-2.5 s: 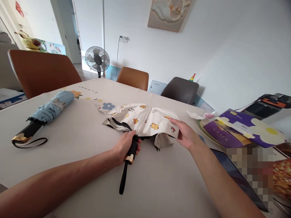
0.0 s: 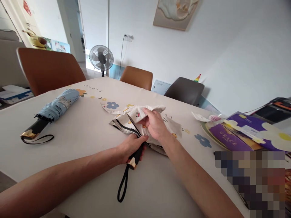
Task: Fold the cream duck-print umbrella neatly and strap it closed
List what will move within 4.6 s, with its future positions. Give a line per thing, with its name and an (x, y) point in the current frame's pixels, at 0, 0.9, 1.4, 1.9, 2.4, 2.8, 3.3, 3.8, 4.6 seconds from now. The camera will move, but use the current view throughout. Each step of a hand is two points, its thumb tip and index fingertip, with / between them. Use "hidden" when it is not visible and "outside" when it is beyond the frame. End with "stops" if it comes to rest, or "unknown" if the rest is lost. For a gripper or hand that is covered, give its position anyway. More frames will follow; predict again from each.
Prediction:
right hand: (143, 107)/(141, 109) (157, 103)/(155, 100) (147, 119)/(146, 119) (144, 119)/(143, 118) (181, 128)/(179, 125) (178, 141)/(177, 143) (178, 136)/(176, 137) (173, 138)/(174, 145) (179, 134)/(178, 130)

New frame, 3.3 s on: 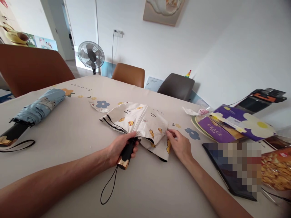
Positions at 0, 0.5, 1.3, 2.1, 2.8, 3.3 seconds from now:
right hand: (167, 131)/(167, 132) (163, 133)/(164, 140) (167, 129)/(167, 125) (168, 107)/(167, 110) (124, 103)/(124, 109) (116, 106)/(118, 112)

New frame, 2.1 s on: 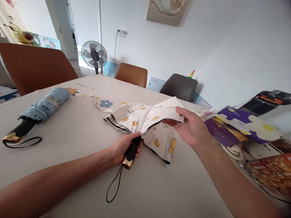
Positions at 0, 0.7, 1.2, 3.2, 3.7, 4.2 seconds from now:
right hand: (174, 108)/(173, 111) (129, 103)/(129, 109) (121, 106)/(122, 111) unknown

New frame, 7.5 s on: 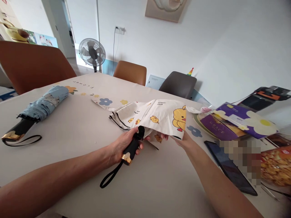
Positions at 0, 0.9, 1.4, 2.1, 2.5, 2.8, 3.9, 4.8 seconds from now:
cream duck-print umbrella: (146, 119) (144, 119) (145, 121) (143, 122) (141, 123) (140, 122) (139, 122) (147, 121)
left hand: (140, 128)/(144, 135) (139, 129)/(143, 136) (143, 129)/(142, 136) (141, 132)/(145, 143) (140, 133)/(145, 143) (140, 133)/(145, 144) (142, 136)/(145, 141) (145, 127)/(144, 135)
right hand: (160, 123)/(159, 129) (145, 130)/(150, 141) unknown

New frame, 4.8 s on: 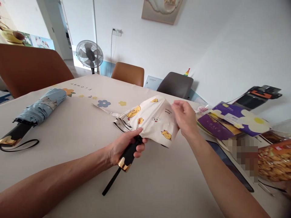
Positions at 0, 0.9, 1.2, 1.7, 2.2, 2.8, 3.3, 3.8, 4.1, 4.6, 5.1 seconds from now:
cream duck-print umbrella: (145, 122) (139, 119) (138, 118) (136, 117) (136, 117) (137, 117) (138, 118) (138, 121) (137, 119) (133, 106) (133, 113)
left hand: (143, 128)/(143, 136) (137, 127)/(137, 133) (137, 126)/(139, 131) (135, 125)/(140, 131) (135, 125)/(137, 133) (140, 127)/(140, 133) (136, 128)/(140, 133) (142, 128)/(139, 138) (140, 126)/(139, 134) (142, 125)/(145, 131) (146, 132)/(149, 130)
right hand: (173, 104)/(173, 102) (170, 111)/(168, 112) (166, 97)/(168, 98) (160, 86)/(163, 90) (157, 84)/(160, 88) (149, 84)/(150, 86) (150, 94)/(148, 92) (136, 116)/(134, 119) (155, 113)/(152, 115) (138, 137)/(136, 132) (137, 140)/(139, 137)

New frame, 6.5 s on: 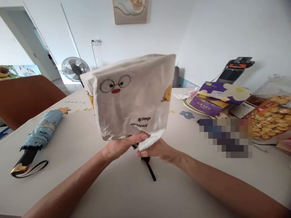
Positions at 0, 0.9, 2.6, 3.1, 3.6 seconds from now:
cream duck-print umbrella: (133, 106) (153, 110) (161, 140) (141, 127) (155, 110)
left hand: (146, 134)/(144, 140) (134, 119)/(141, 125) unknown
right hand: (138, 156)/(135, 144) (154, 140)/(161, 146) (163, 199)/(167, 193) (143, 173)/(151, 169) (149, 135)/(155, 142)

